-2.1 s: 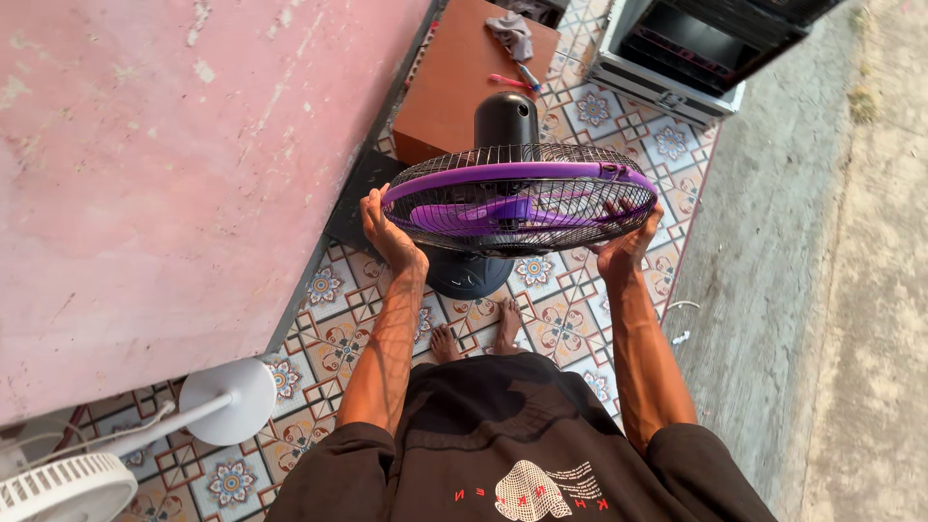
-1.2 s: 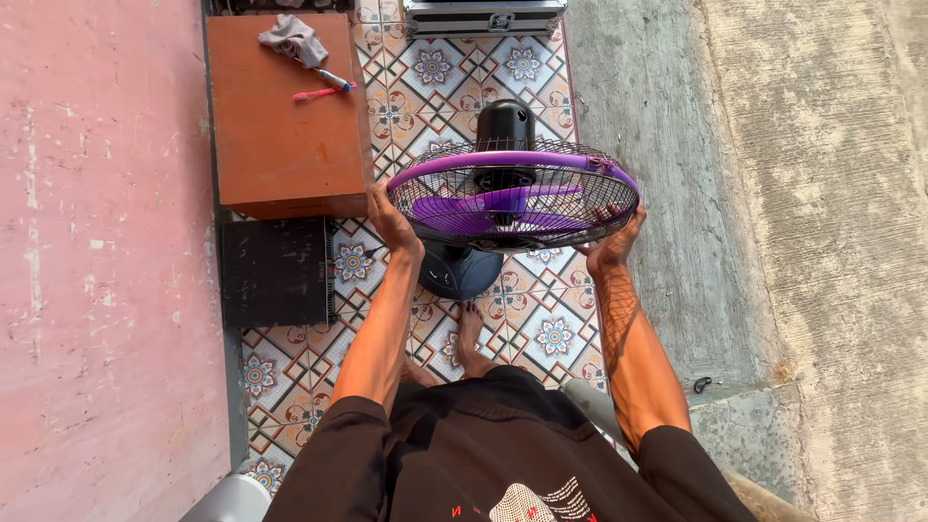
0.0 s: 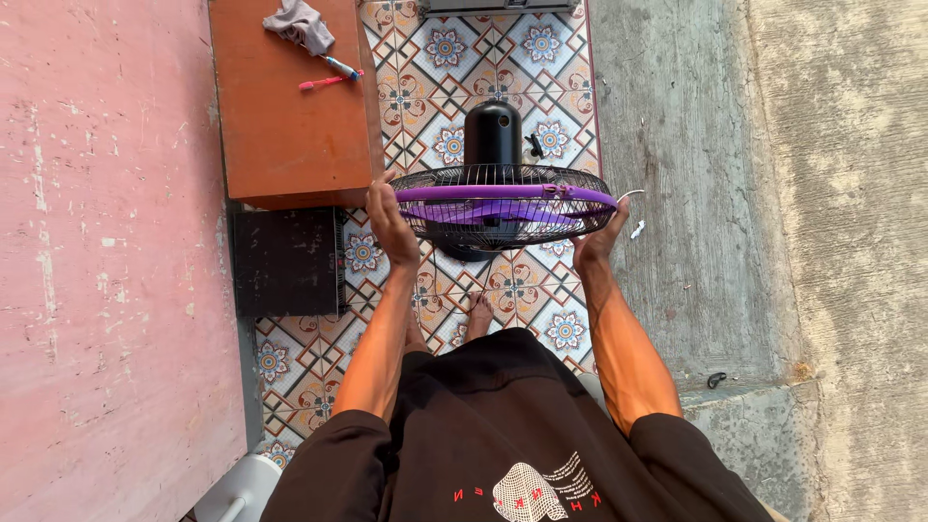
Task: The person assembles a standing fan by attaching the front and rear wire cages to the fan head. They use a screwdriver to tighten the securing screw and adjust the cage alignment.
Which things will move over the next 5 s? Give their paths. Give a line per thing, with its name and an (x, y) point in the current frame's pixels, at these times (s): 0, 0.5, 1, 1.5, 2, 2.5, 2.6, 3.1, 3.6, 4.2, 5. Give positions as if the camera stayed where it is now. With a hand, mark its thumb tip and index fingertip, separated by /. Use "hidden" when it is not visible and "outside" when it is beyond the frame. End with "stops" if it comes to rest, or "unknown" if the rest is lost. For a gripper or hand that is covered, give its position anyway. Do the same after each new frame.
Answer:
black wire front fan cage: (503, 232) (505, 231) (514, 236) (503, 237) (499, 237) (508, 233) (517, 232) (507, 250) (509, 245) (506, 256) (482, 266)
left hand: (390, 191)/(392, 170) (513, 234)/(496, 150) (530, 240)/(517, 164) (523, 246)/(516, 173) (541, 234)/(516, 189) (548, 227)/(520, 183) (549, 226)/(521, 178) (547, 233)/(536, 198) (542, 230)/(547, 194) (536, 244)/(551, 194) (536, 279)/(538, 258)
right hand: (627, 202)/(595, 188) (635, 205)/(603, 191) (630, 218)/(595, 193) (555, 219)/(574, 168) (552, 213)/(579, 170) (619, 220)/(603, 200) (619, 221)/(588, 199) (552, 218)/(519, 199) (526, 207)/(518, 199) (521, 227)/(509, 209) (531, 280)/(551, 261)

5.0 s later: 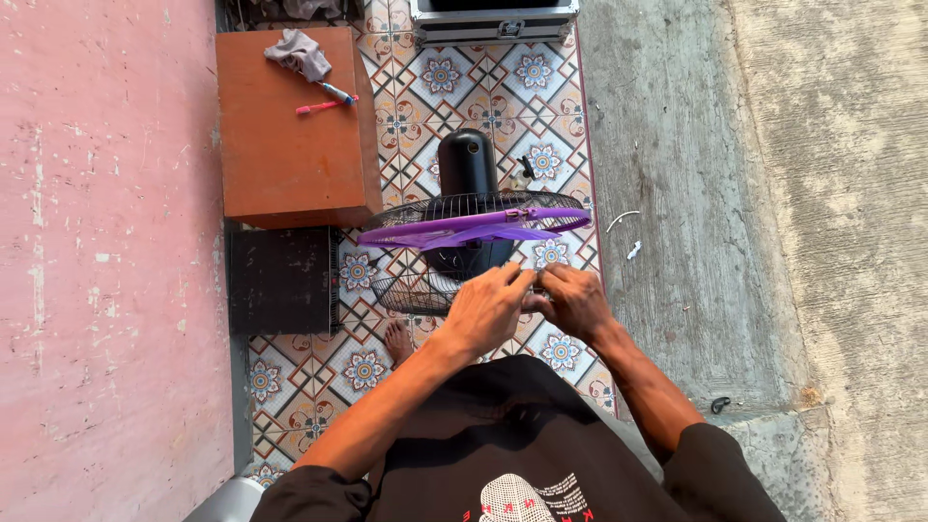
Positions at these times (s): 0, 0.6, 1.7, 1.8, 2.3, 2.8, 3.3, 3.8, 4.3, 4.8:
black wire front fan cage: (471, 293) (494, 297) (485, 267) (485, 267) (488, 268) (484, 273) (486, 277) (486, 274) (489, 273) (493, 269)
left hand: (524, 305)/(526, 284) (362, 240)/(364, 235) (387, 264)/(381, 241) (393, 261)/(384, 243) (391, 267)/(380, 245) (386, 273)/(377, 249) (387, 274)/(380, 251) stops
right hand: (521, 305)/(541, 284) (520, 292)/(565, 287) (524, 263)/(567, 264) (522, 261)/(566, 264) (525, 265)/(565, 267) (525, 270)/(569, 271) (528, 267)/(567, 269) (528, 273)/(570, 274) (537, 267)/(575, 272) (535, 259)/(574, 263)

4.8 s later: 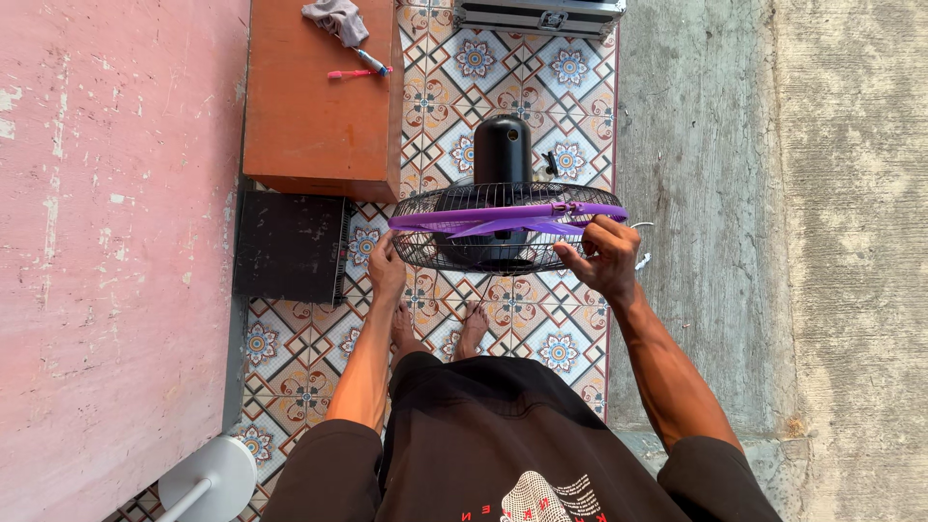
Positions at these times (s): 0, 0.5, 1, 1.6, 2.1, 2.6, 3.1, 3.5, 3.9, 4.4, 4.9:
black wire front fan cage: (505, 254) (503, 250) outside stops
left hand: (395, 252)/(397, 224) (397, 245)/(394, 224) (462, 239)/(453, 225) (453, 265)/(454, 262) (530, 263)/(536, 261) (662, 258)/(664, 259) (765, 248)/(763, 246) (826, 274)/(837, 268) (866, 266)/(848, 271) outside outside
right hand: (552, 245)/(590, 253) (562, 239)/(609, 211) (546, 226)/(567, 203) (589, 294)/(600, 290) (626, 326)/(627, 327) (737, 327)/(727, 328) (797, 325)/(797, 332) (823, 309)/(846, 326) (861, 323)/(844, 322) outside/(917, 337) outside

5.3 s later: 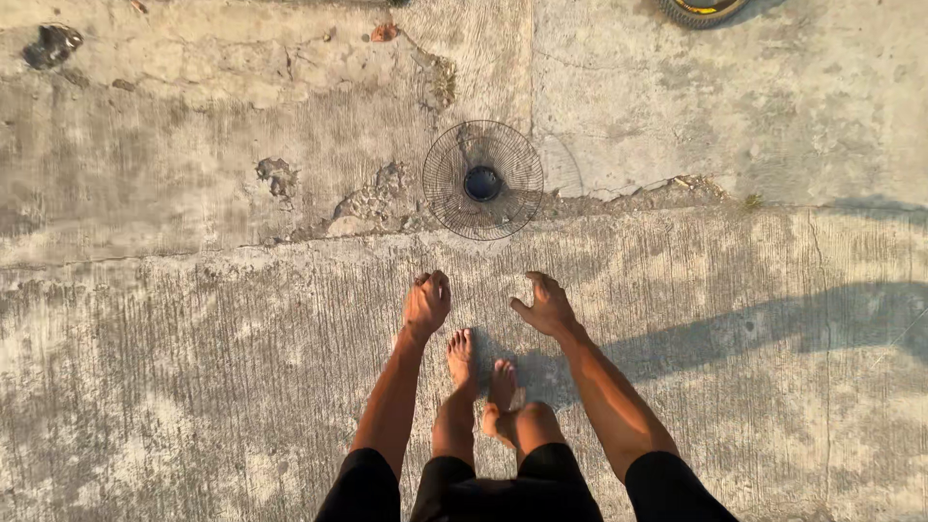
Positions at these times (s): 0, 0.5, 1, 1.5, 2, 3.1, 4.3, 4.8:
black wire front fan cage: (483, 180) (483, 180) (478, 149) (467, 143) (406, 166) outside hidden hidden
left hand: (442, 285)/(442, 284) (466, 254)/(447, 224) (437, 258)/(417, 238) (445, 245)/(427, 232) (418, 229)/(378, 224) outside outside outside
right hand: (510, 305)/(526, 274) (496, 265)/(494, 233) (499, 253)/(496, 243) (491, 246)/(484, 234) (484, 164)/(480, 178) outside outside unknown

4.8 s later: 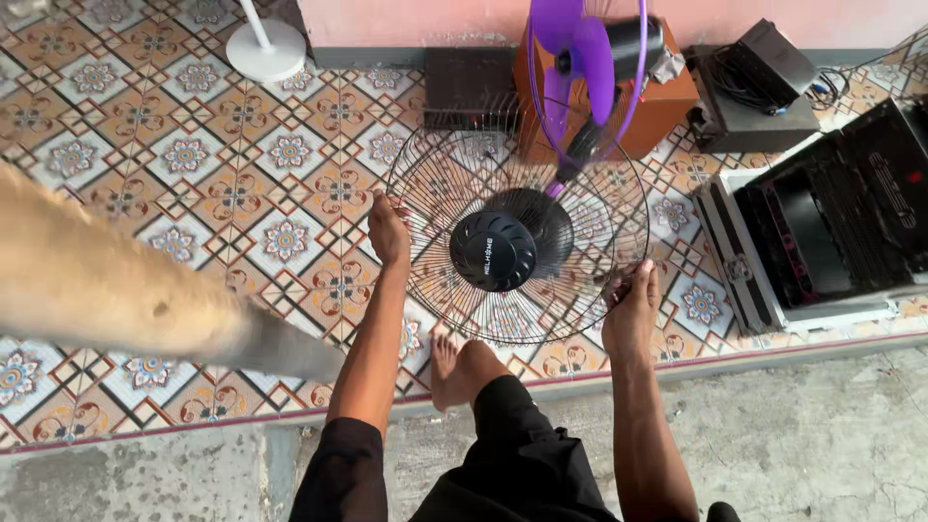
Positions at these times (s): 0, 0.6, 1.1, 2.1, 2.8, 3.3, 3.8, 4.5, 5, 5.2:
black and purple standing fan: (592, 80) (592, 80) (592, 80) (592, 80) (592, 80) (592, 80) (651, 67) (642, 74) (648, 69) (643, 76)
black wire front fan cage: (510, 229) (489, 111) (526, 91) (516, 146) (539, 158) (515, 213) (506, 199) stops
left hand: (377, 197)/(398, 208) outside/(420, 27) (456, 31)/(461, 12) (524, 87)/(497, 92) (524, 106)/(525, 125) (532, 177)/(531, 177) (550, 175)/(546, 174) stops
right hand: (648, 266)/(631, 277) (590, 138)/(576, 143) (615, 150)/(601, 156) (544, 169)/(560, 183) (592, 173)/(580, 198) (561, 212)/(562, 226) stops

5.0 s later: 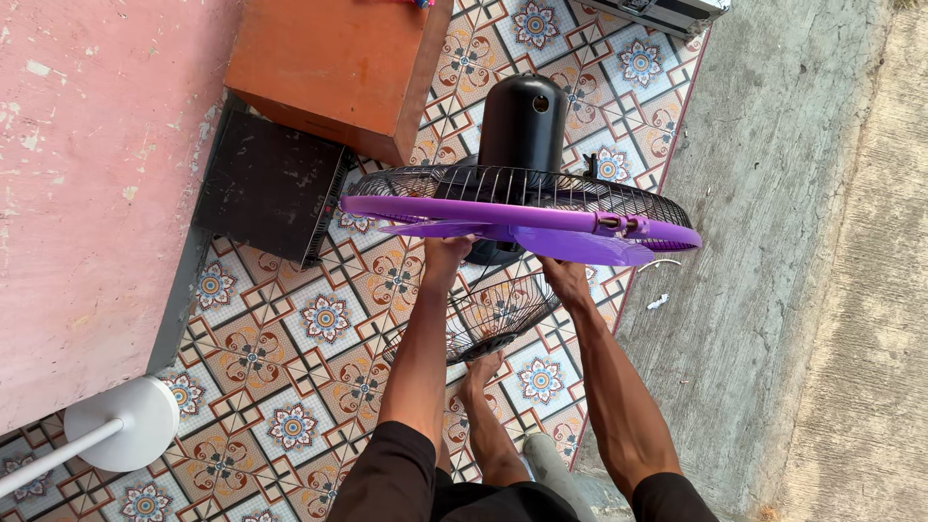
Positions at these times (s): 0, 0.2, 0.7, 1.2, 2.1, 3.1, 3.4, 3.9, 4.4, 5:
black and purple standing fan: (518, 213) (516, 218) (513, 208) (514, 202) (523, 195) (533, 261) (533, 255) (518, 238) stops
black wire front fan cage: (478, 322) (481, 319) (479, 317) (477, 314) (493, 298) (659, 333) (666, 337) (658, 331) (675, 320) (608, 347)
left hand: (472, 231)/(467, 225) (473, 234)/(467, 228) (474, 233)/(465, 230) (451, 218)/(446, 220) (389, 202)/(392, 198) (555, 278)/(570, 255) (621, 295)/(633, 269) (635, 277)/(628, 268) (644, 282)/(635, 276) (635, 294)/(635, 284)
right hand: (535, 242)/(543, 254) (536, 239)/(538, 255) (531, 234)/(540, 249) (534, 232)/(539, 250) (575, 237)/(583, 231) (662, 285)/(665, 279) (654, 283)/(656, 287) (644, 278)/(649, 269) (640, 276)/(650, 256) (630, 282)/(643, 263)

